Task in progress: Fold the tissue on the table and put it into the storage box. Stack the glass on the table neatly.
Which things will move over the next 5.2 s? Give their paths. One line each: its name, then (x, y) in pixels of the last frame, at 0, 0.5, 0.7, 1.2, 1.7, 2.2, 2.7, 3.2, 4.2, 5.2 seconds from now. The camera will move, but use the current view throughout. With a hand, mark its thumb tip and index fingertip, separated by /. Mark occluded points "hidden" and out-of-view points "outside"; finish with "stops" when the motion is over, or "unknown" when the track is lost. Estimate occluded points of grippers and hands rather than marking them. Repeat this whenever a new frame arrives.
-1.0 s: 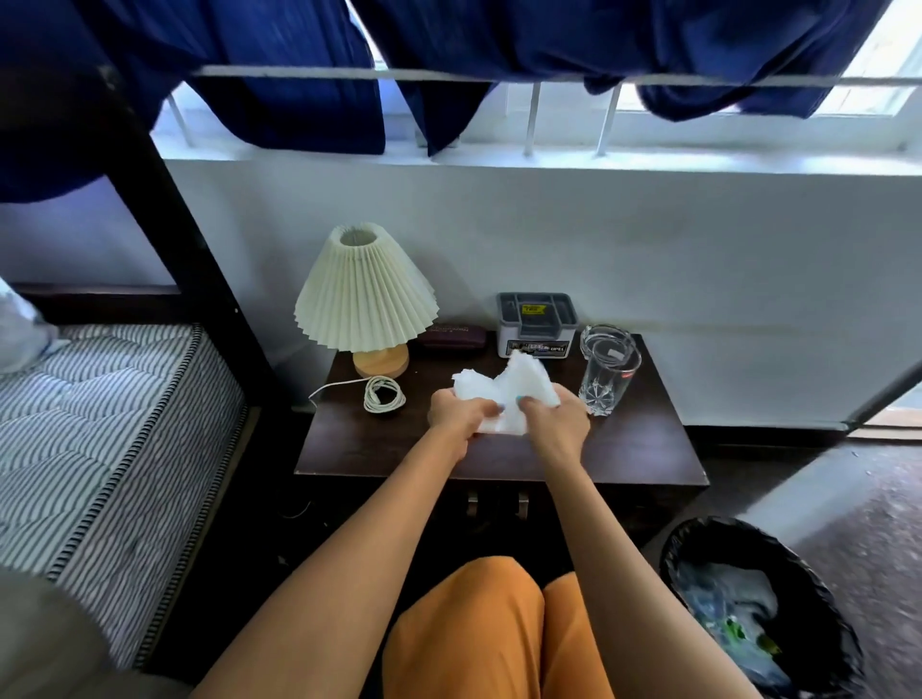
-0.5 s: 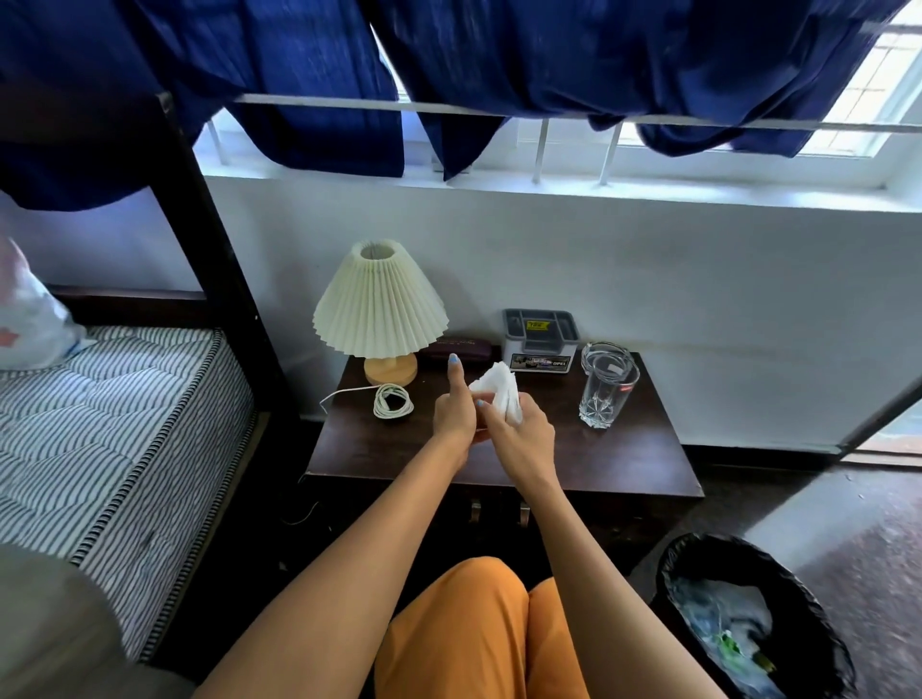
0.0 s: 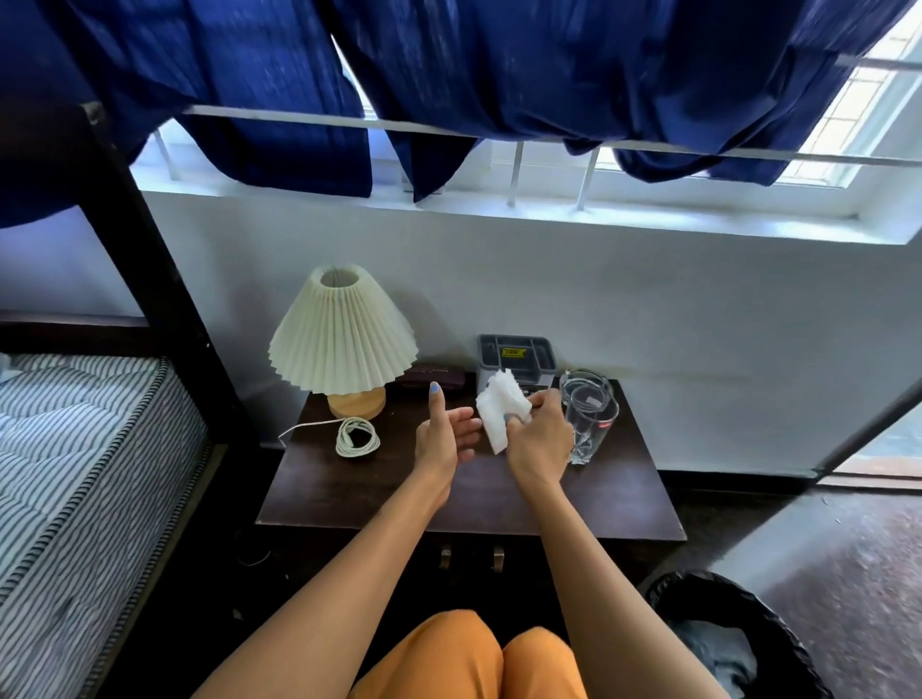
white tissue: (501, 408) (567, 332) (562, 332) (537, 339) (540, 347) (542, 356) stops
tall clear drinking glass: (589, 425) (589, 425) (589, 425) (589, 425) (589, 425) (589, 425) (589, 425) (585, 423) (608, 369) (600, 353)
left hand: (434, 385)/(477, 410) (474, 346)/(502, 369) (473, 354)/(497, 375) (471, 356)/(492, 379) (470, 368)/(491, 393) (499, 397)/(505, 416) (542, 450)/(547, 471) (541, 433)/(544, 444) (584, 365)/(582, 370) (578, 354)/(575, 363)
right hand: (515, 415)/(528, 404) (571, 356)/(568, 353) (567, 354)/(561, 343) (547, 357)/(541, 353) (525, 366)/(541, 362) (587, 361)/(601, 362) (608, 450)/(627, 448) (566, 442)/(600, 428) (586, 391)/(614, 371) (581, 368)/(603, 358)

